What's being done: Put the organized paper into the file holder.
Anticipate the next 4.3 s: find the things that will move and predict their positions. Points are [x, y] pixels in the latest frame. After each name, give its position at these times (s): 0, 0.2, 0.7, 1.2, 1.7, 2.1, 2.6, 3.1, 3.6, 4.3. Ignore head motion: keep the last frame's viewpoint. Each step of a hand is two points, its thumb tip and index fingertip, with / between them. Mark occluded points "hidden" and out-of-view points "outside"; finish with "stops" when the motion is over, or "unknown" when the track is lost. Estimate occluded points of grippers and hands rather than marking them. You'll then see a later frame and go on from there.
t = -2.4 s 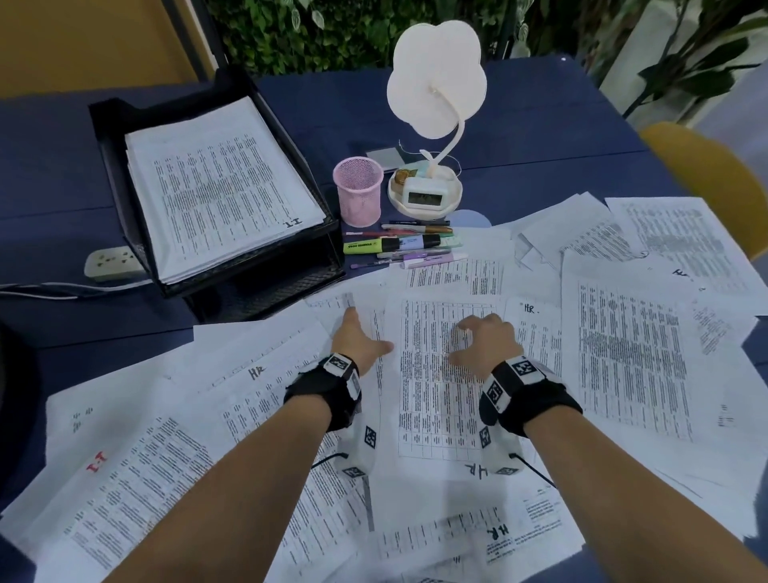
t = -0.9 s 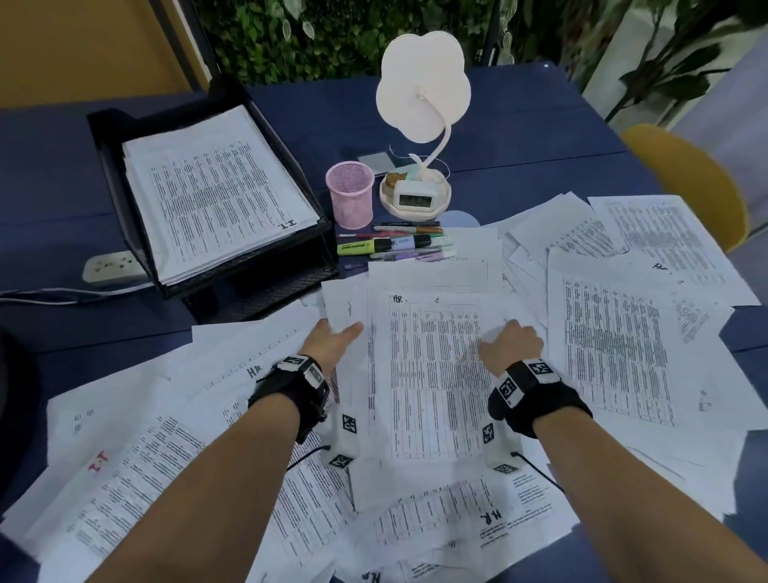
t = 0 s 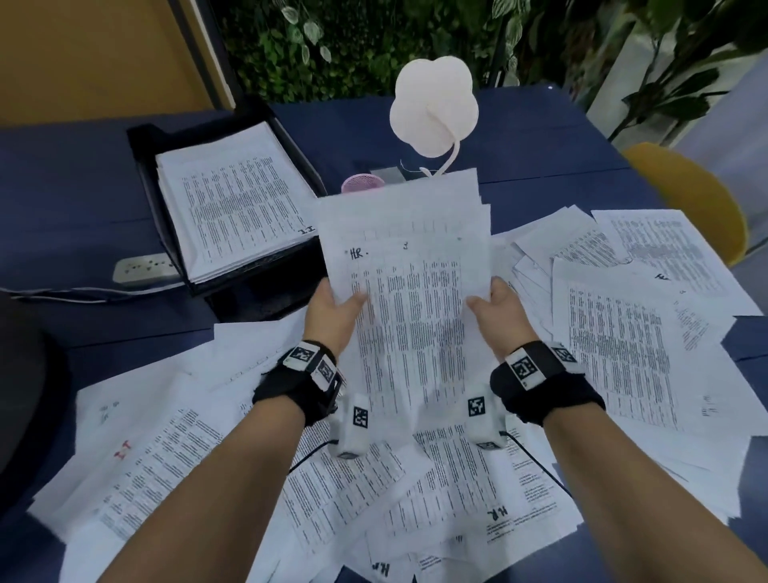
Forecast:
paper stack marked HR in the top corner: [410, 313] [400, 233] [399, 262] [383, 255] [345, 364] [321, 358] [295, 306] [278, 290] [275, 288] [272, 286]
paper stack marked HR at top center: [336, 475] [336, 475] [336, 475] [336, 475] [336, 475] [336, 475] [336, 475] [336, 475] [336, 475] [280, 460]
left hand: [363, 289]/[353, 276] [339, 248]/[330, 228] [343, 269]/[333, 247] [326, 263]/[321, 244] [300, 345]/[294, 337] [268, 336]/[260, 337] [264, 345]/[251, 327] [232, 312]/[224, 313] [223, 322]/[224, 315] [235, 379]/[203, 362]
right hand: [475, 293]/[472, 283] [471, 253]/[470, 241] [460, 287]/[458, 265] [444, 281]/[445, 263] [414, 360]/[414, 364] [400, 369]/[397, 363] [355, 303]/[352, 300] [338, 273]/[332, 265] [346, 287]/[338, 279] [367, 384]/[371, 369]

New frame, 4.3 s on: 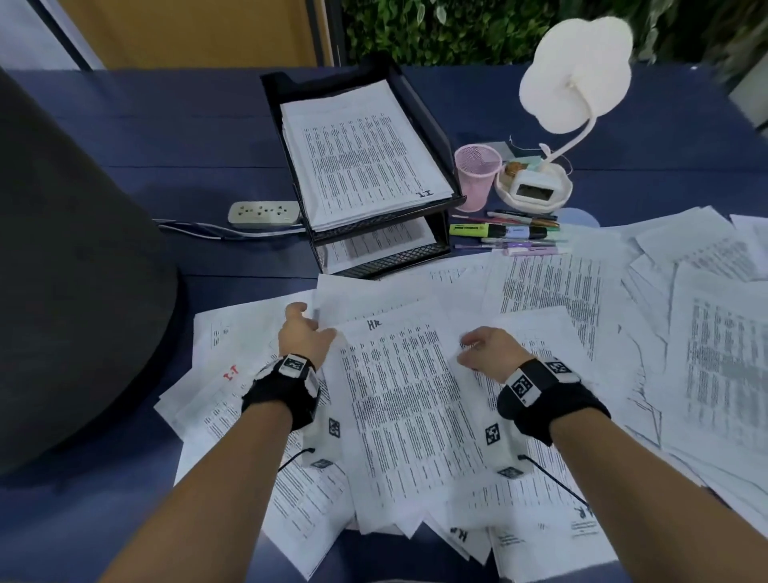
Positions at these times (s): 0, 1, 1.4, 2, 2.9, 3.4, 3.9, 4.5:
paper stack marked HR at top center: [406, 409] [416, 413] [415, 410] [408, 394] [465, 177] [463, 205] [436, 153] [466, 200]
left hand: [334, 328]/[305, 308] [352, 338]/[335, 331] [342, 337]/[335, 328] [360, 319]/[349, 307] [389, 215]/[384, 208] [395, 224]/[383, 204] [381, 193]/[352, 187] [294, 187]/[321, 187]
right hand: [458, 357]/[461, 344] [482, 340]/[482, 338] [483, 346]/[481, 346] [470, 343]/[479, 345] [517, 226]/[530, 199] [519, 239]/[523, 213] [510, 251]/[516, 266] [551, 233]/[555, 219]

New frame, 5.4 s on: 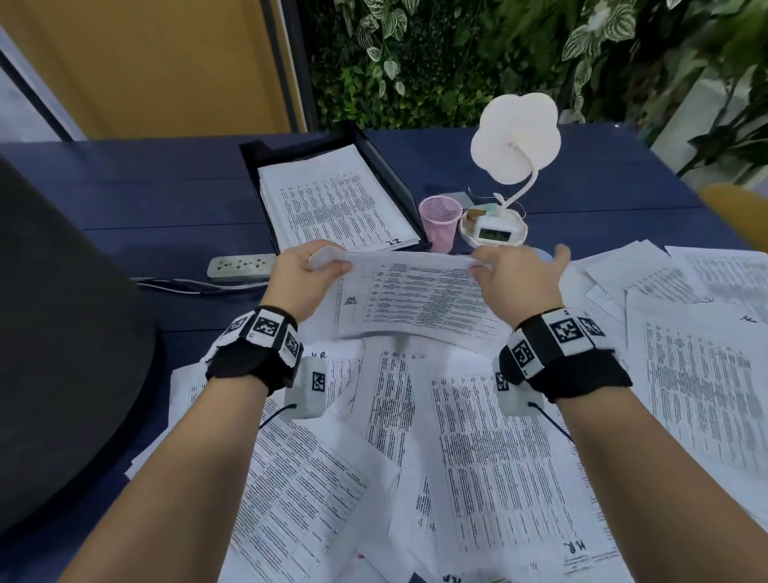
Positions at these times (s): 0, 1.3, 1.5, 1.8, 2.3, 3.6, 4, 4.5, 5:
paper stack marked HR at top center: [414, 298] [379, 220] [355, 201] [338, 188] [328, 209] [336, 214] stops
paper stack marked HR in the bottom corner: [494, 463] [494, 463] [494, 463] [494, 463] [494, 463] [482, 447] [485, 454] [490, 444] [507, 384]
left hand: [352, 257]/[352, 257] [334, 236]/[307, 232] [317, 233]/[281, 207] [303, 234]/[295, 206] [298, 249]/[291, 254] [437, 373]/[415, 344] [453, 392]/[428, 342] [460, 357]/[462, 352] [477, 347]/[449, 335]
right hand: [483, 260]/[476, 264] [460, 296]/[453, 293] [443, 258]/[434, 255] [417, 233]/[406, 219] [417, 232]/[410, 226] [557, 415]/[576, 394] [558, 415]/[564, 410] [557, 394]/[572, 393] [588, 360]/[584, 364]

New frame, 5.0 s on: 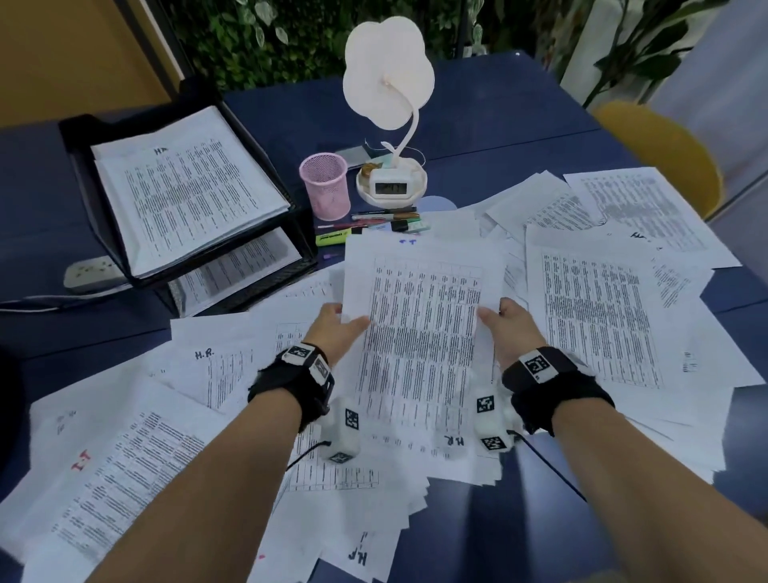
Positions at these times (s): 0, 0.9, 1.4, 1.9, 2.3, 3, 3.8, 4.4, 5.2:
paper stack marked HR in the bottom corner: [420, 343] [408, 240] [414, 239] [440, 293] [442, 321] [432, 317] [432, 317] [455, 280] [437, 190]
left hand: [368, 313]/[344, 305] [337, 233]/[323, 206] [352, 241]/[343, 220] [384, 304]/[384, 291] [375, 325]/[355, 315] [381, 327]/[359, 322] [382, 356]/[363, 313] [376, 355]/[359, 327] [348, 242]/[344, 230]
right hand: [481, 305]/[479, 310] [472, 247]/[479, 224] [474, 262]/[488, 261] [498, 316]/[504, 310] [509, 341]/[516, 326] [492, 338]/[498, 321] [476, 337]/[492, 328] [514, 268]/[513, 257] [497, 265]/[496, 238]

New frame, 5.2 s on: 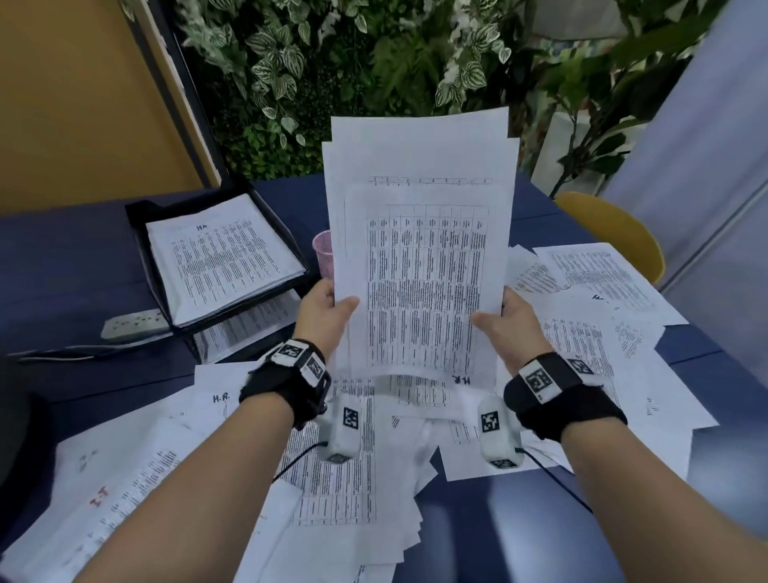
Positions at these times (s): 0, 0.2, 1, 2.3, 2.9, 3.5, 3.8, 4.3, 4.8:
paper stack marked HR in the bottom corner: [422, 258] [402, 305] [398, 293] [236, 231] [218, 254] stops
paper stack with red IT marking: hidden hidden hidden hidden [343, 450] [343, 450] [343, 450] [350, 453] [346, 415]
left hand: [354, 297]/[352, 288] [355, 312]/[345, 294] [348, 290]/[339, 272] [199, 311]/[171, 275] [168, 301]/[178, 291] [202, 319]/[195, 300] [243, 372]/[231, 336] [289, 384]/[278, 368] [270, 373]/[273, 370]
right hand: [471, 316]/[470, 294] [454, 323]/[457, 302] [450, 308]/[448, 292] [322, 274]/[317, 270] [291, 265]/[293, 256] [310, 296]/[310, 294] [363, 360]/[366, 353] [387, 389]/[389, 363] [388, 380]/[386, 381]

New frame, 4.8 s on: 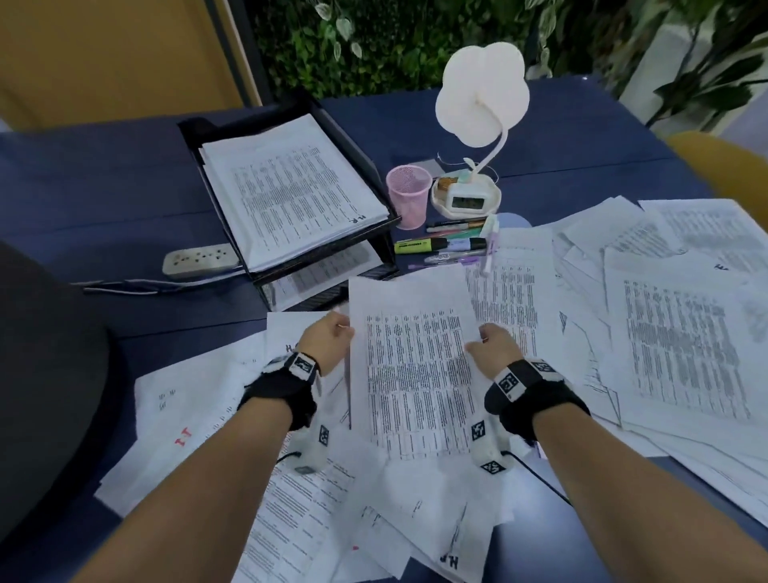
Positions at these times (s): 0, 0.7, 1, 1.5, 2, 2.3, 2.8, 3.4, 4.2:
paper stack with red IT marking: [416, 373] [399, 377] [401, 364] [404, 364] [408, 375] [390, 378] [395, 378] [402, 373] [372, 369]
left hand: [349, 327]/[349, 323] [287, 400]/[287, 388] [310, 341]/[312, 338] [331, 353]/[333, 341] [253, 361]/[238, 344] [242, 403]/[213, 361] [241, 404]/[206, 366] [290, 291]/[283, 292] [333, 280]/[355, 261]
right hand: [476, 345]/[473, 346] [455, 341]/[454, 340] [463, 347]/[452, 349] [464, 341]/[467, 337] [462, 342]/[459, 327] [437, 333]/[435, 316] [440, 337]/[437, 318] [433, 336]/[419, 328] [416, 356]/[433, 321]

